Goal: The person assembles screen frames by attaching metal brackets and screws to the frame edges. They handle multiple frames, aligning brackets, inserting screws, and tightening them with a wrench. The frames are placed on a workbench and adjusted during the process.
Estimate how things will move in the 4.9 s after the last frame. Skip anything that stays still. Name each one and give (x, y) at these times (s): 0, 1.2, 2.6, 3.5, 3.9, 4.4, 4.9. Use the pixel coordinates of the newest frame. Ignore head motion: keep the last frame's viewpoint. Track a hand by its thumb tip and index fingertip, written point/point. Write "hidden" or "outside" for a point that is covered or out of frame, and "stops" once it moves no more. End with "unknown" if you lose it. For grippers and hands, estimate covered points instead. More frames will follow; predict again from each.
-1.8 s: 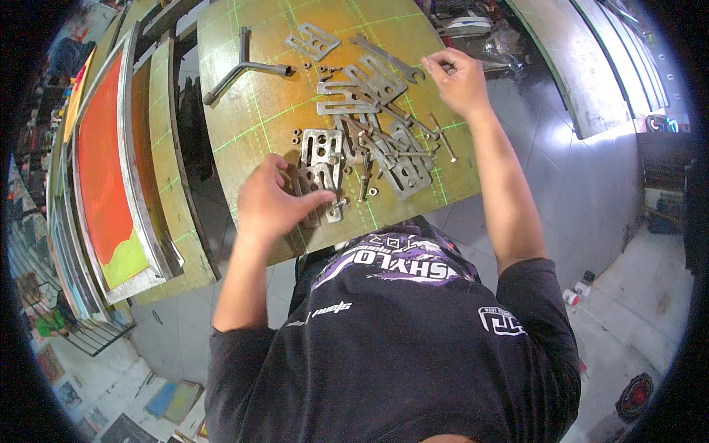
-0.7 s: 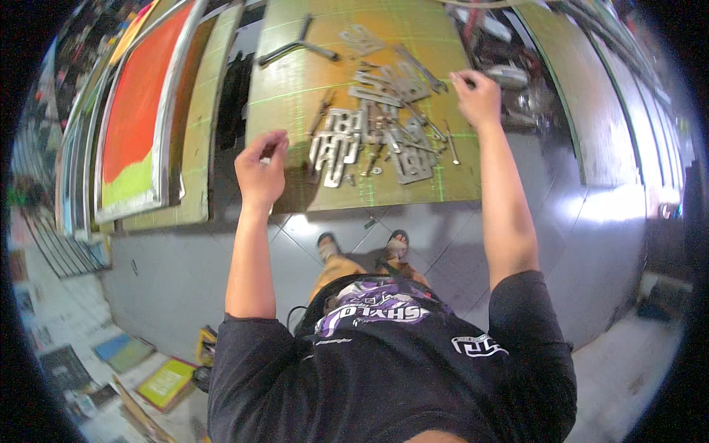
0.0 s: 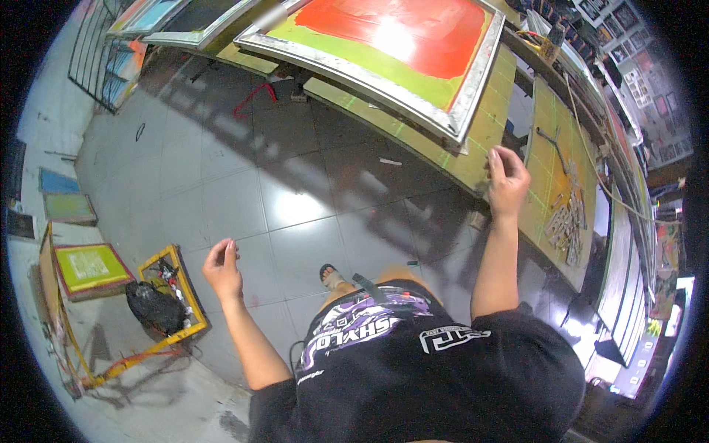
red and green screen frame: (382, 39) (382, 39) outside (407, 1) outside outside (404, 22)
left hand: (230, 243)/(229, 239) (304, 71)/(311, 79) outside outside outside outside (298, 55)/(305, 61)
right hand: (495, 152)/(494, 148) (408, 135)/(420, 113) (412, 94)/(437, 91) (398, 72)/(405, 65) (400, 74)/(403, 69) (437, 68)/(449, 68) (469, 162)/(475, 162)

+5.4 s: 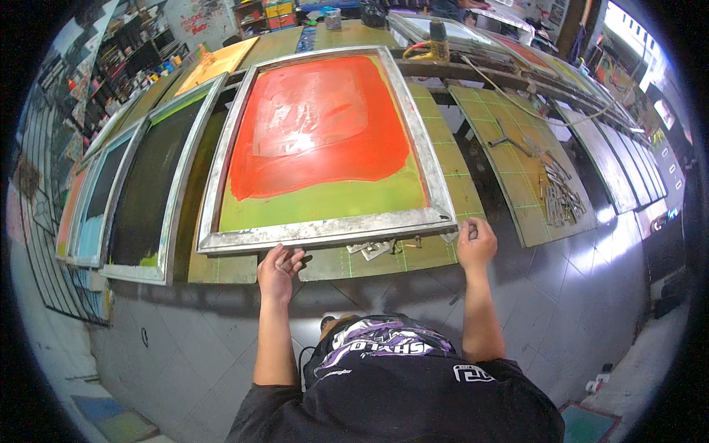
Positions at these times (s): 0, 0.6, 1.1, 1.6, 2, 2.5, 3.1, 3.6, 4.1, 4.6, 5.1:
red and green screen frame: (321, 138) (193, 160) stops
small dark metal bolts: (473, 233) hidden hidden hidden hidden hidden hidden hidden (110, 292) (114, 292) (107, 291)
left hand: (278, 246)/(288, 245) (253, 286)/(266, 280) (202, 373)/(209, 365) (143, 399)/(148, 394) (118, 349)/(120, 348) (82, 306)/(84, 306) (77, 259)/(77, 257) (79, 259)/(80, 258) (81, 272)/(79, 270) (83, 268)/(82, 266) (82, 266)/(78, 261)
right hand: (467, 223)/(469, 221) (558, 199)/(554, 195) (412, 235)/(412, 231) (152, 171)/(157, 164) (77, 185)/(78, 183) (102, 210)/(104, 208) (100, 250)/(106, 248) (103, 270)/(107, 267) (108, 287)/(111, 285) (113, 293)/(115, 287) (108, 287)/(107, 279)

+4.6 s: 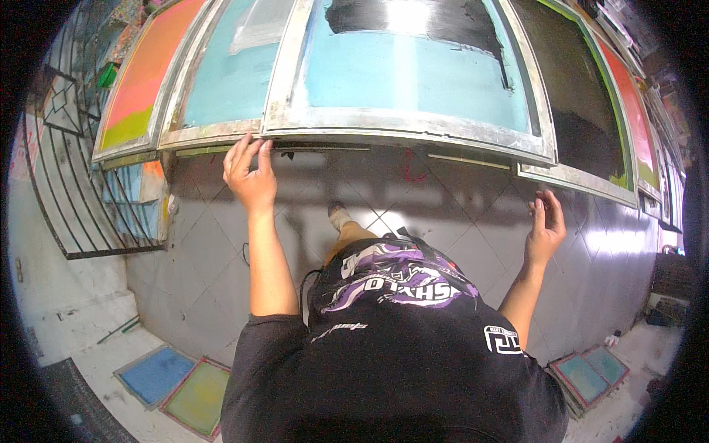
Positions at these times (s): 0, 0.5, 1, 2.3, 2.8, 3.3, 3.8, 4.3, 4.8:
small dark metal bolts: (538, 200) (542, 201) (530, 181) hidden hidden hidden hidden hidden hidden
left hand: (271, 145)/(261, 140) (268, 141)/(256, 126) (263, 143)/(253, 127) (258, 164)/(255, 162) (192, 247)/(194, 244) (149, 282)/(147, 278) (108, 197)/(104, 195) (114, 142)/(110, 137) (112, 152)/(103, 143)
right hand: (537, 202)/(542, 191) (532, 193)/(545, 178) (504, 191)/(518, 174) (472, 166)/(474, 167) (285, 190)/(285, 190) (159, 166)/(154, 163) (152, 129)/(154, 126) (156, 125)/(157, 118) (155, 194)/(153, 191)

